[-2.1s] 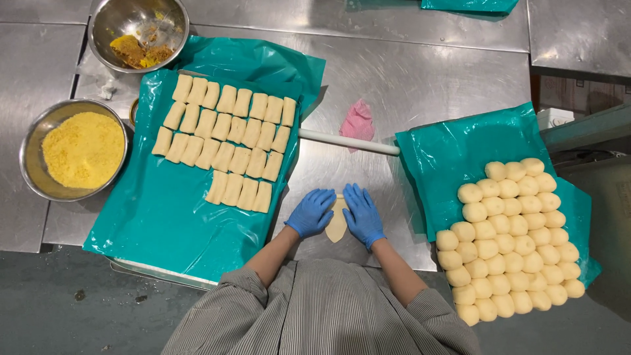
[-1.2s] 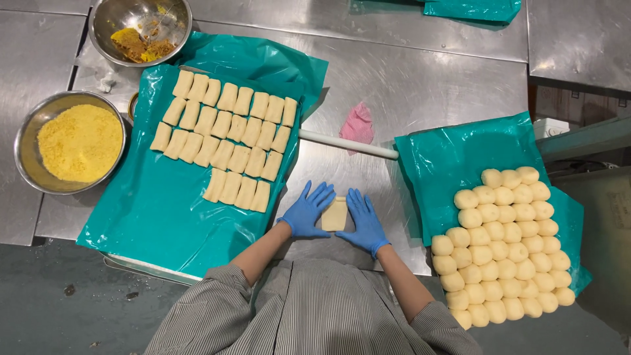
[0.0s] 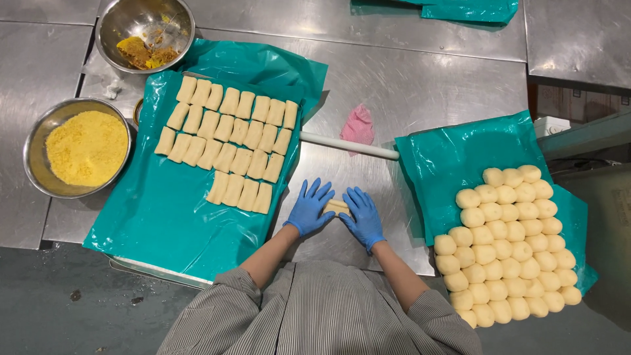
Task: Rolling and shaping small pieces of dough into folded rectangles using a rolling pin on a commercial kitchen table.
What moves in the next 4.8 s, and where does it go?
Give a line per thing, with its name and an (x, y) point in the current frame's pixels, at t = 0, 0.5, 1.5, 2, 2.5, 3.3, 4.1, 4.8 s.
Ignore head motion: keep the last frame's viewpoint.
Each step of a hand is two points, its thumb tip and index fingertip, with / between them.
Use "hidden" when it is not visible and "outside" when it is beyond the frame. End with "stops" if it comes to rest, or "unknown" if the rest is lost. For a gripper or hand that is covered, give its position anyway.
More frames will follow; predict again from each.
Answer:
pale folded dough piece: (336, 208) (338, 209) (333, 207) (322, 199) (218, 177) (198, 180) (204, 187) (204, 187)
pale dough piece: (468, 198) (468, 198) (468, 198) (468, 198) (468, 198) (468, 198) (435, 201) (339, 210)
left hand: (334, 214)/(333, 192) (336, 215)/(335, 200) (334, 202)/(338, 194) (319, 193)/(322, 185) (221, 176)/(212, 165) (204, 178)/(193, 172) (291, 196)/(291, 186) (331, 215)/(334, 205)
right hand: (340, 215)/(347, 193) (339, 214)/(343, 199) (344, 209)/(352, 182) (326, 205)/(329, 182) (335, 214)/(340, 191) (366, 215)/(366, 202) (426, 208)/(442, 195) (342, 218)/(344, 203)

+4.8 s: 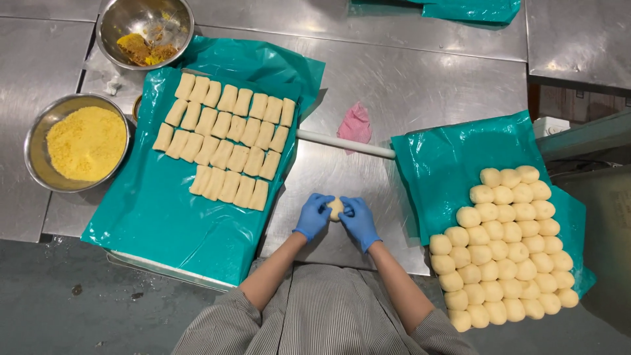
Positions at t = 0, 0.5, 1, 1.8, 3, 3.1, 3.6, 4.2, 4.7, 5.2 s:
pale dough piece: (335, 208) hidden hidden (334, 209) (338, 195) (338, 201) (338, 204) (334, 205) (332, 204) (333, 215)
white rolling pin: (346, 144) (346, 144) (332, 143) (340, 215) (344, 194) (338, 199) (342, 229) (339, 191) (347, 148) (347, 148)
left hand: (329, 213)/(332, 202) (349, 207)/(350, 199) (351, 210)/(353, 188) (321, 226)/(322, 210) (326, 185)/(322, 163) (328, 176)/(326, 156) (318, 229)/(311, 205) (325, 202)/(320, 179) (331, 198)/(337, 187) (332, 212)/(336, 194)
right hand: (340, 216)/(342, 200) (365, 178)/(367, 169) (361, 166)/(363, 154) (356, 232)/(355, 219) (361, 194)/(360, 184) (364, 188)/(363, 175) (348, 246)/(358, 224) (352, 206)/(363, 183) (350, 200)/(346, 191) (337, 205)/(342, 184)

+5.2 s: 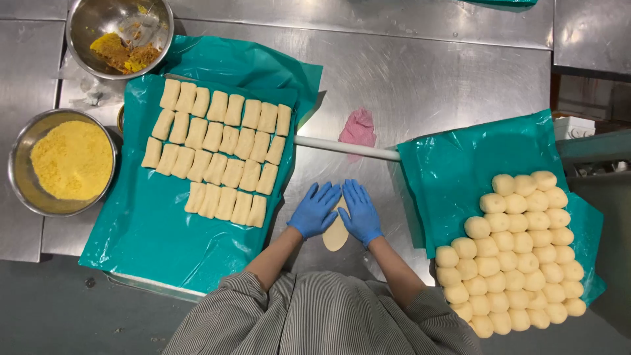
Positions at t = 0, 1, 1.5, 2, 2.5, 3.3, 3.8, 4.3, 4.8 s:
pale dough piece: (336, 229) (338, 220) (338, 218) (341, 214) (342, 217) (341, 217) (339, 225) (333, 210) (325, 205)
left hand: (335, 215)/(338, 196) (335, 245)/(333, 198) (337, 236)/(329, 192) (339, 223)/(335, 189) (336, 229)/(338, 203) (340, 223)/(337, 195) (336, 236)/(340, 225) (331, 207)/(336, 202) (318, 197)/(324, 191)
right hand: (339, 207)/(344, 185) (337, 238)/(350, 205) (338, 238)/(350, 196) (344, 221)/(354, 186) (344, 232)/(347, 211) (342, 223)/(347, 204) (340, 229)/(341, 220) (344, 219)/(349, 194) (329, 215)/(334, 194)

